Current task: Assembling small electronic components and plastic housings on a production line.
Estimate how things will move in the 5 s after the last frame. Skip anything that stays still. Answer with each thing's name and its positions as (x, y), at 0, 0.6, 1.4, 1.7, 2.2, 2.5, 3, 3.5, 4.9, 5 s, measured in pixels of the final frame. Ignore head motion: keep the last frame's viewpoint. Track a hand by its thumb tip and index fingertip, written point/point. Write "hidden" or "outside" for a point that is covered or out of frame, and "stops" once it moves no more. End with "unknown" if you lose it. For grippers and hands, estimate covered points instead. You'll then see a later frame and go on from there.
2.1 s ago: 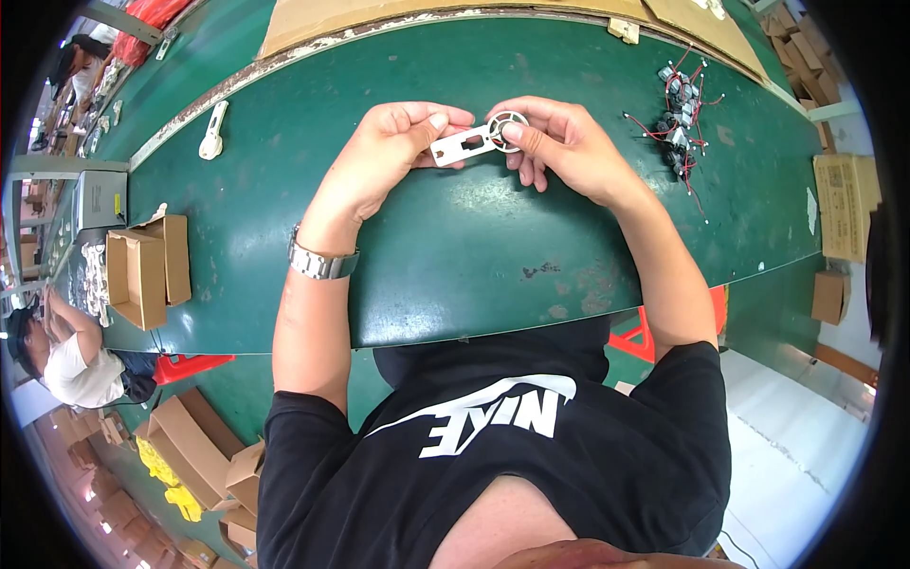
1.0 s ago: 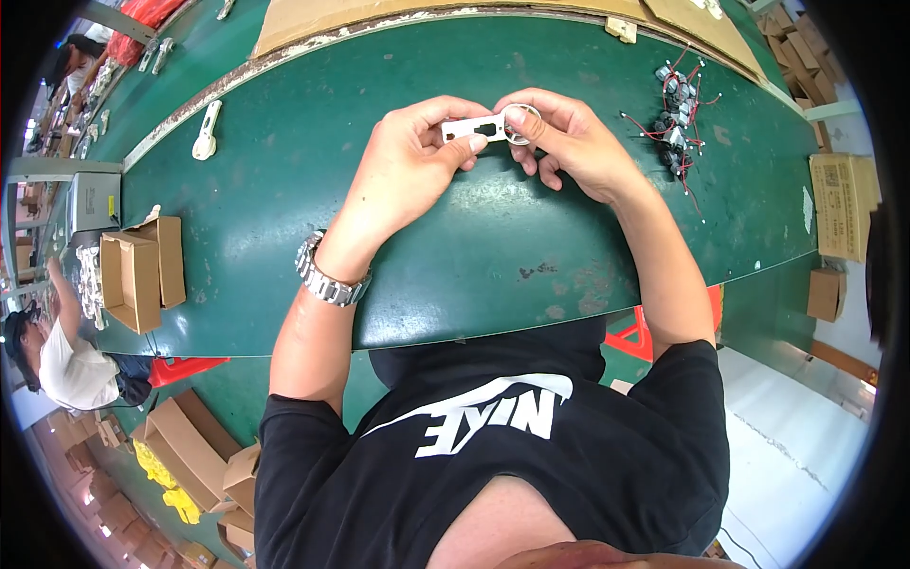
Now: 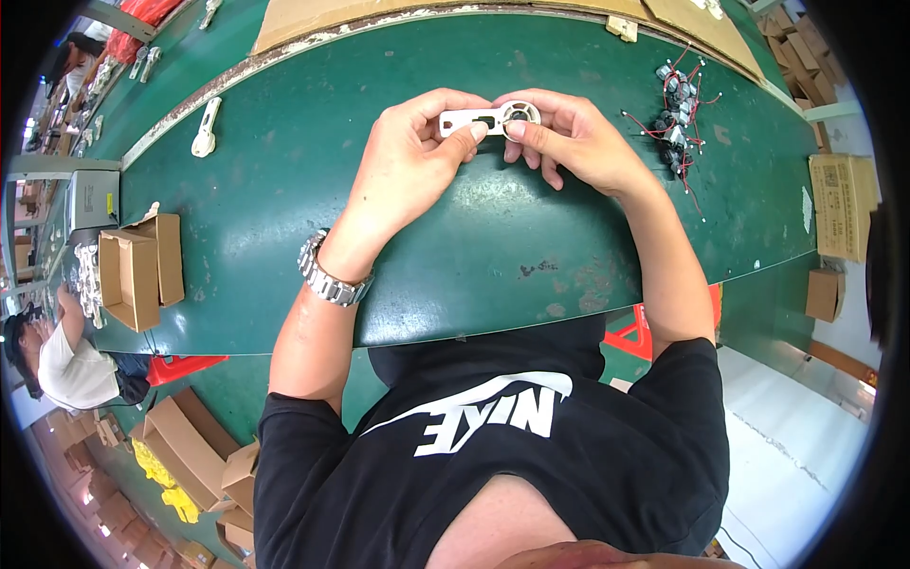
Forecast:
white plastic housing with motor: (489, 122) (493, 126) (490, 122) (494, 130) (490, 129) (489, 124) (492, 9) hidden hidden hidden
white plastic housing: (206, 128) (206, 128) (206, 128) (206, 128) (206, 128) (206, 128) (202, 126) (309, 77) (428, 59) (430, 62)
left hand: (479, 131)/(485, 112) (486, 139)/(492, 119) (479, 129)/(484, 113) (489, 138)/(493, 119) (484, 132)/(489, 118) (472, 125)/(465, 98) (216, 127)/(201, 134) (316, 55)/(323, 69) (412, 55)/(421, 58) (410, 59)/(421, 57)
right hand: (511, 126)/(491, 114) (513, 126)/(495, 119) (516, 134)/(503, 109) (517, 129)/(500, 114) (516, 130)/(497, 118) (512, 124)/(500, 116) outside/(536, 10) (664, 4)/(664, 4) (507, 97)/(521, 74) (504, 101)/(516, 77)

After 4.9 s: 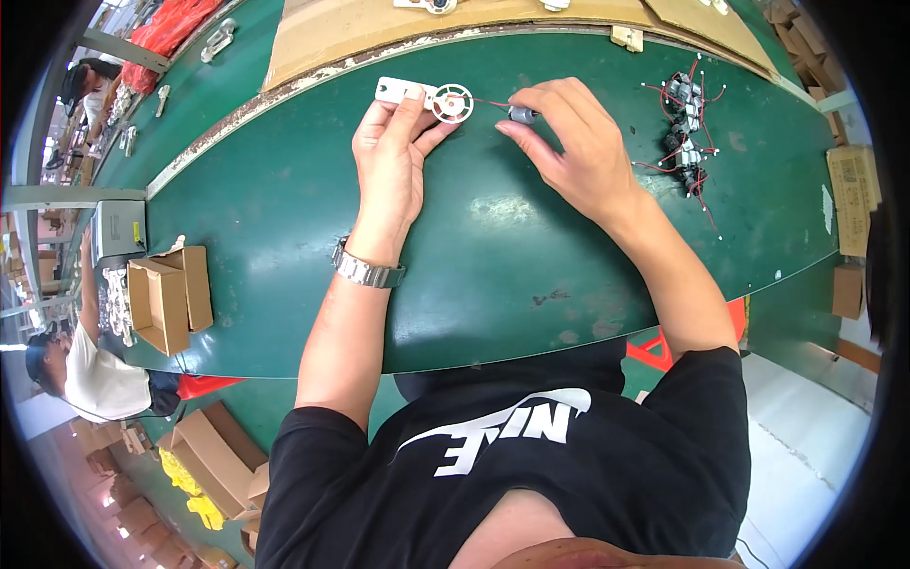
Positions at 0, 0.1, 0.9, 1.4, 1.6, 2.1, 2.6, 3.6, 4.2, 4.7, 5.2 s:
white plastic housing: (425, 98) (427, 100) (470, 111) (466, 112) (482, 120) (486, 121) (480, 118) (494, 128) stops
small motor with red wires: (522, 114) (519, 117) (517, 119) (500, 117) (513, 128) (512, 126) (506, 121) (512, 135) (509, 130) stops
left hand: (413, 89)/(424, 90) (413, 94)/(423, 89) (463, 108)/(468, 106) (472, 115)/(473, 110) (491, 127)/(485, 121) (493, 129)/(490, 123) (481, 123)/(483, 114) (492, 130)/(492, 124) (483, 120)/(486, 121) stops
right hand: (510, 127)/(521, 103) (507, 131)/(517, 106) (499, 126)/(513, 108) (500, 131)/(507, 111) (512, 141)/(517, 111) (513, 139)/(518, 120) (513, 130)/(520, 116) (500, 130)/(489, 122) stops

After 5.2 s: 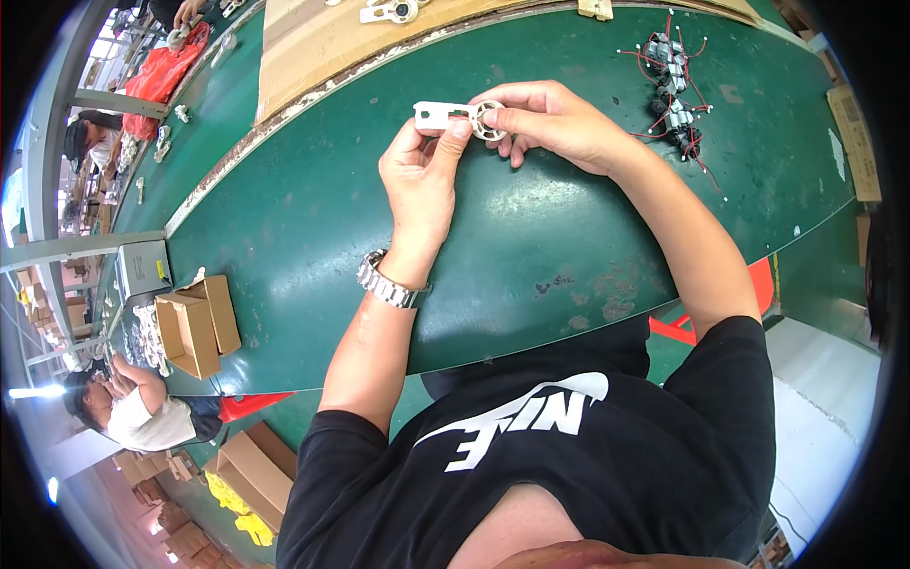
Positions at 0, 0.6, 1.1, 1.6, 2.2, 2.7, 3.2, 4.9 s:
bunch of white plastic housings: hidden hidden outside outside outside outside outside (426, 204)
left hand: (463, 121)/(464, 115) (454, 112)/(459, 114) (450, 117)/(460, 119) (487, 61)/(489, 66) outside outside outside (296, 212)/(293, 179)
right hand: (485, 116)/(465, 118) (489, 102)/(481, 117) outside outside outside outside outside (560, 302)/(551, 167)

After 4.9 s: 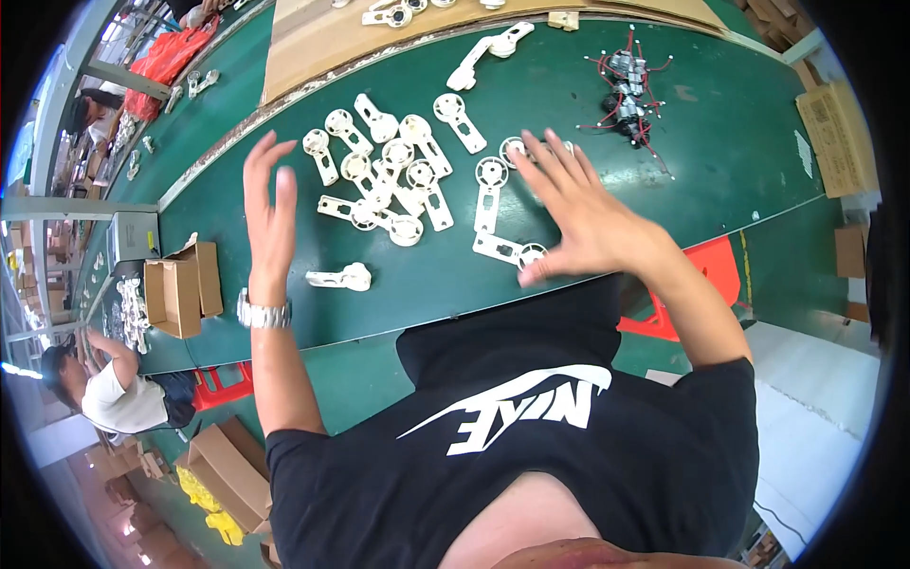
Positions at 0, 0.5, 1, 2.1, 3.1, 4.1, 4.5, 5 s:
bunch of white plastic housings: (405, 178) (338, 176) (308, 169) stops
white plastic housing: (509, 40) (509, 40) (491, 53) (484, 82) (491, 89) (432, 99) (423, 89) (450, 89)
left hand: (294, 172)/(293, 148) (372, 270)/(298, 203) (379, 252)/(358, 201) (531, 197)/(527, 194) (555, 235)/(543, 234) (425, 88)/(448, 86) (421, 91)/(423, 77) (450, 92)/(450, 75)
right hand: (521, 268)/(515, 149) (377, 236)/(371, 145) (494, 61)/(489, 34) (500, 83)/(501, 26) (508, 94)/(495, 57) (548, 65)/(556, 61) (613, 80)/(616, 75) (581, 19)/(573, 19)

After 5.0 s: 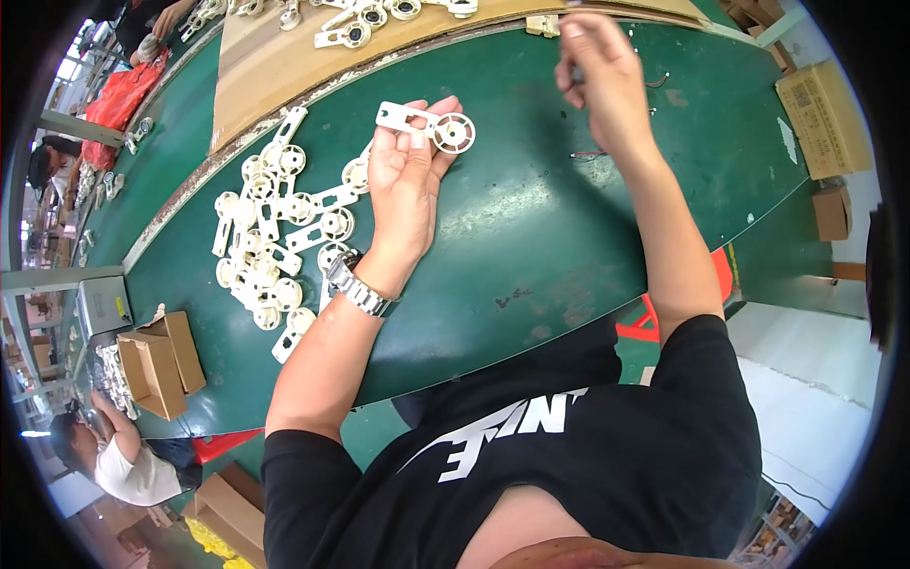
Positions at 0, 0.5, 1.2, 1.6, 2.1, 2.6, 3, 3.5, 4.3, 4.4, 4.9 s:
white plastic housing: (427, 127) (427, 126) (433, 127) (428, 127) (426, 123) (434, 121) (432, 117) (426, 106) (438, 94) (444, 96) (447, 120)
small motor with red wires: (577, 71) (503, 132) (490, 119) (482, 125) (474, 121) (471, 129) (466, 133) (455, 116) (460, 115) (466, 118) (471, 133)
left hand: (424, 126)/(421, 104) (429, 128)/(423, 103) (435, 131)/(426, 107) (433, 131)/(422, 110) (428, 127)/(409, 102) (445, 131)/(418, 92) (437, 127)/(436, 100) (433, 137)/(424, 89) (446, 144)/(423, 86) (448, 145)/(428, 88) (440, 133)/(441, 120)
right hand: (569, 28)/(559, 27) (481, 130)/(483, 124) (479, 137)/(468, 88) (471, 136)/(459, 93) (472, 135)/(474, 113) (471, 142)/(473, 121) (468, 146)/(470, 124) (462, 119)/(463, 91) (474, 103)/(444, 108) (476, 108)/(448, 105) (466, 136)/(451, 113)

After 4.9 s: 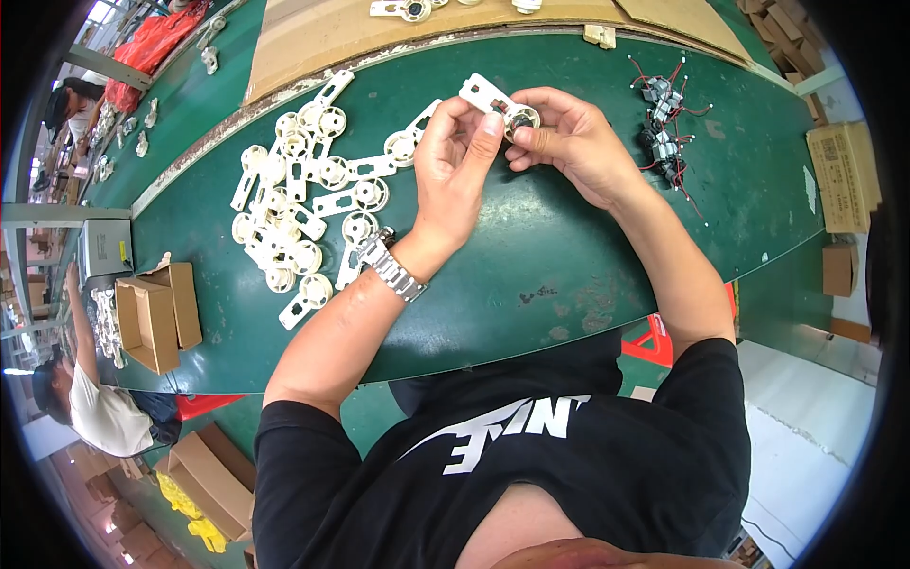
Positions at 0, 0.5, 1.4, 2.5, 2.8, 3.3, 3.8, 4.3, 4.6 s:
white plastic housing: (409, 137) (409, 137) (409, 137) (454, 148) (449, 149) (409, 126) (408, 123) (429, 125) (441, 128)
small motor with red wires: hidden hidden hidden hidden hidden (498, 139) (495, 146) (499, 159) (501, 156)
left hand: (495, 119)/(496, 106) (492, 116)/(502, 120) (474, 106)/(491, 112) (502, 150)/(477, 142) (503, 145)/(481, 140) (432, 111)/(434, 110) (404, 114)/(419, 112) (431, 116)/(439, 109) (446, 120)/(445, 99)
right hand: (516, 127)/(502, 103) (515, 123)/(502, 104) (521, 110)/(499, 107) (637, 156)/(631, 127) (604, 139)/(598, 126) (528, 107)/(511, 100) (516, 149)/(495, 126) (502, 170)/(509, 170) (503, 168)/(503, 164)

